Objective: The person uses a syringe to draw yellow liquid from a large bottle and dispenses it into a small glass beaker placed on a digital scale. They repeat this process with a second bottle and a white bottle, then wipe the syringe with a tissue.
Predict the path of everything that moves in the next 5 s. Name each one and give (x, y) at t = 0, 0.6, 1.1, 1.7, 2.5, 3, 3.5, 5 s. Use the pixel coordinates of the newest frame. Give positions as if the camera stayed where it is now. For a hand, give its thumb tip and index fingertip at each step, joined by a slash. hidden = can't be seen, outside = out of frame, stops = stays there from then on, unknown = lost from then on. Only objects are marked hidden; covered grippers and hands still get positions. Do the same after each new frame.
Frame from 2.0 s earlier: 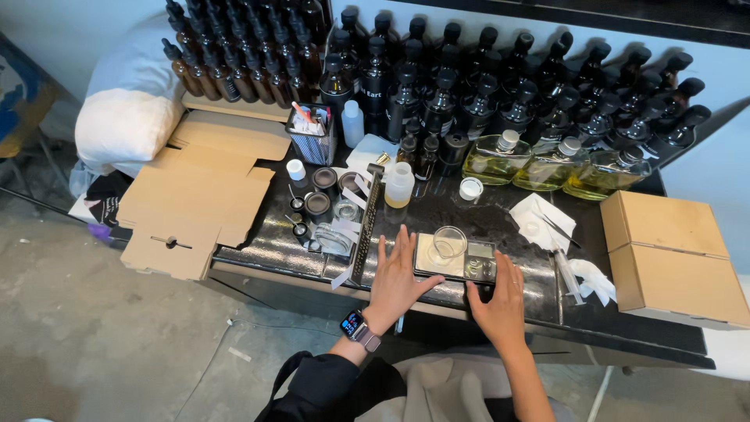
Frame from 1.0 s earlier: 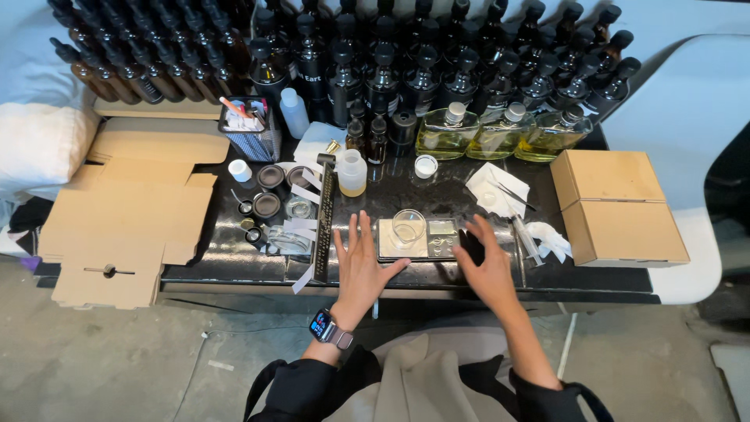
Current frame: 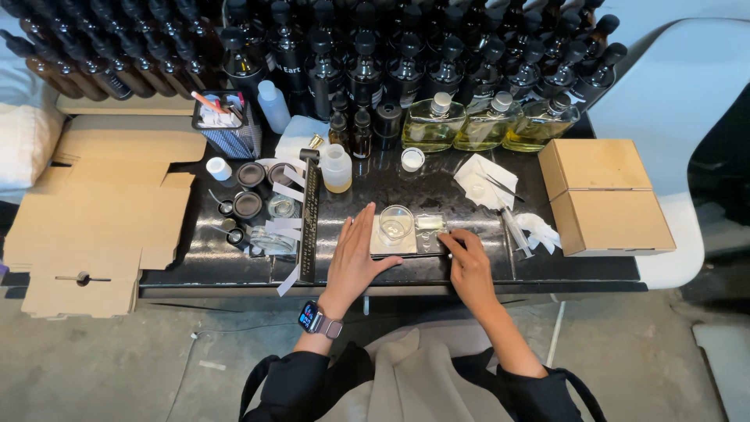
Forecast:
flat glass bottle of yellow liquid: (485, 127) (485, 127) (485, 127) (488, 124) (420, 177) (402, 188) stops
silver screw cap: (502, 101) (502, 101) (502, 101) (508, 99) (438, 152) (416, 166) (408, 169) hidden
left hand: (405, 266)/(374, 205) (404, 266)/(372, 206) (406, 263)/(374, 205) (405, 266)/(371, 204) (372, 220)/(346, 190) (401, 199)/(382, 165) (401, 203)/(386, 172) (399, 200)/(386, 170)
right hand: (460, 249)/(440, 238) (456, 252)/(438, 235) (508, 116)/(510, 95) (494, 107)/(504, 92) (424, 164)/(431, 142) (405, 178)/(409, 159) (415, 183)/(399, 167) (416, 182)/(395, 162)

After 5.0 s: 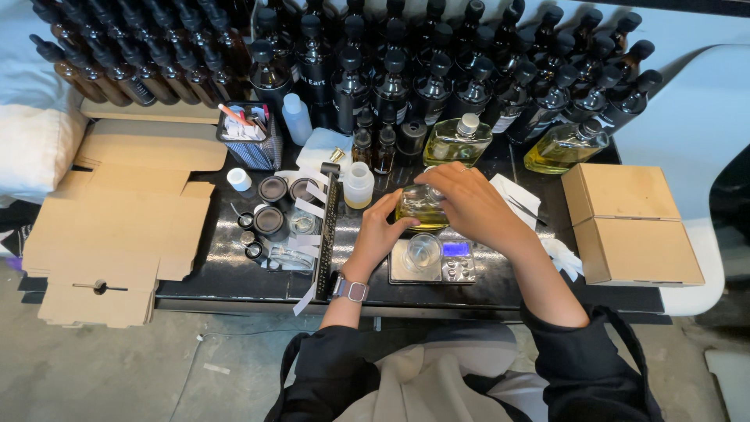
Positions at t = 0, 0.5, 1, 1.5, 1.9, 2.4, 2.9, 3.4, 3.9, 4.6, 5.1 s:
silver screw cap: hidden (476, 162) (471, 226) stops
clear plastic syringe with needle: (540, 256) (540, 256) (540, 256) (539, 253) (549, 252) (592, 223) (567, 192) (542, 113) (487, 120) (457, 125) (462, 131)
right hand: (440, 204)/(420, 184) (474, 175)/(467, 157) (472, 237)/(471, 219) (540, 265)/(548, 255) (551, 273)/(557, 258) (592, 229)/(611, 212) (574, 186)/(571, 173) (595, 101)/(567, 99) (531, 104)/(503, 106) (469, 121)/(440, 116) (479, 119)/(451, 146)

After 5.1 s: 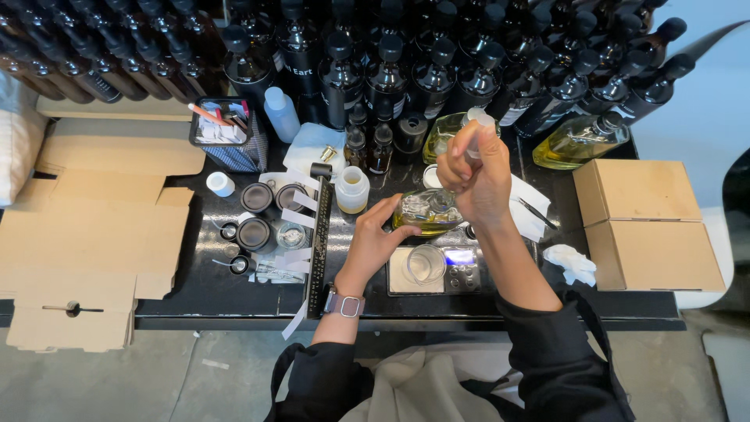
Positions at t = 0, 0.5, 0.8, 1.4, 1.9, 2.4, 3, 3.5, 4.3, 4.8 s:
clear plastic syringe with needle: (473, 143) (520, 164) (587, 213) (502, 217) (496, 218) (639, 202) (470, 156) (466, 154) (544, 237) (493, 235)
right hand: (490, 124)/(458, 154) (589, 155)/(500, 156) (687, 198)/(580, 225) (554, 187)/(501, 211) (521, 196)/(492, 207) outside/(652, 206) (491, 137)/(451, 141) (493, 132)/(457, 148) (620, 228)/(552, 234) (527, 213)/(495, 225)

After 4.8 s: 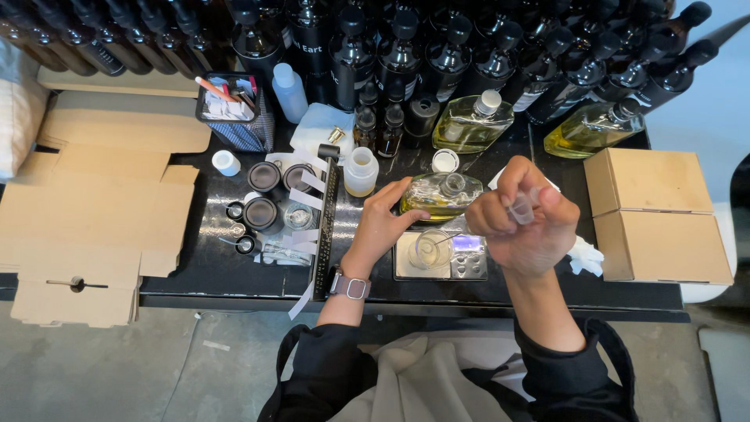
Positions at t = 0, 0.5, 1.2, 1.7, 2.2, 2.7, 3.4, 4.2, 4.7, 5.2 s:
clear plastic syringe with needle: (511, 215) (546, 213) (498, 141) (491, 137) (495, 138) (609, 207) (501, 215) (536, 145) (482, 133) (486, 135)
right hand: (547, 192)/(512, 204) (596, 191)/(557, 197) (528, 124)/(497, 125) (517, 118)/(480, 117) (530, 114)/(487, 129) (729, 207)/(623, 209) (524, 195)/(498, 201) (581, 132)/(537, 135) (499, 125)/(475, 115) (514, 113)/(476, 133)

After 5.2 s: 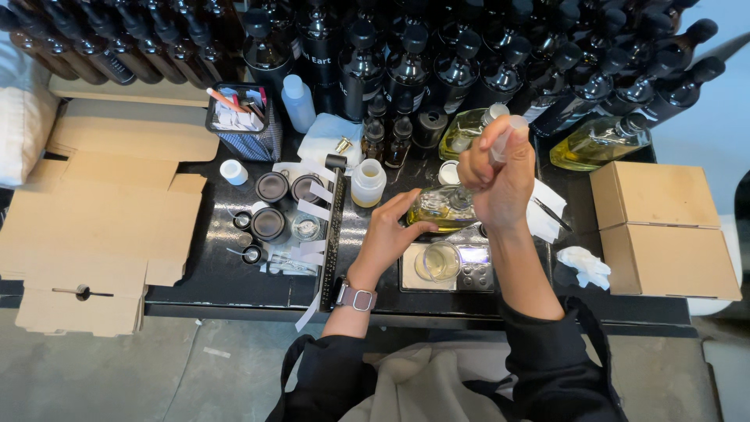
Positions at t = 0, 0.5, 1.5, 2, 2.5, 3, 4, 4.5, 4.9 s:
clear plastic syringe with needle: (498, 149) (637, 239) (514, 229) (657, 193) (513, 151) (501, 150) (543, 163) (549, 242) (523, 235)
right hand: (526, 128)/(487, 146) outside/(638, 255) (535, 208)/(505, 224) outside/(676, 183) (542, 139)/(507, 136) (524, 129)/(497, 137) (605, 146)/(539, 154) (606, 229)/(547, 246) (555, 217)/(523, 223)

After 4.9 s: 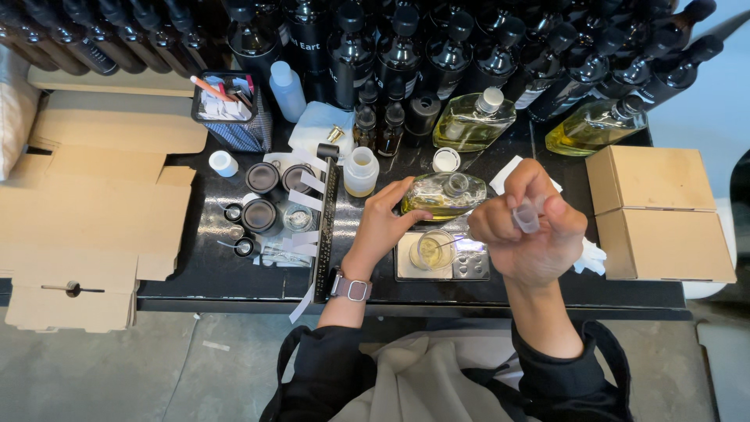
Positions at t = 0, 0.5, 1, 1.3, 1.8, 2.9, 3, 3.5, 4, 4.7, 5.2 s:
clear plastic syringe with needle: (517, 220) (610, 225) (527, 149) (491, 143) (476, 153) (568, 191) (629, 237) (525, 223) (517, 222) (528, 295) (541, 254)
right hand: (549, 202)/(517, 209) (680, 219)/(640, 213) (575, 136)/(530, 135) (520, 126)/(487, 126) (511, 114)/(480, 132) (656, 195)/(556, 189) (749, 274)/(629, 250) (573, 205)/(534, 208) (544, 208)/(532, 200) (510, 367)/(509, 364) (550, 287)/(528, 289)

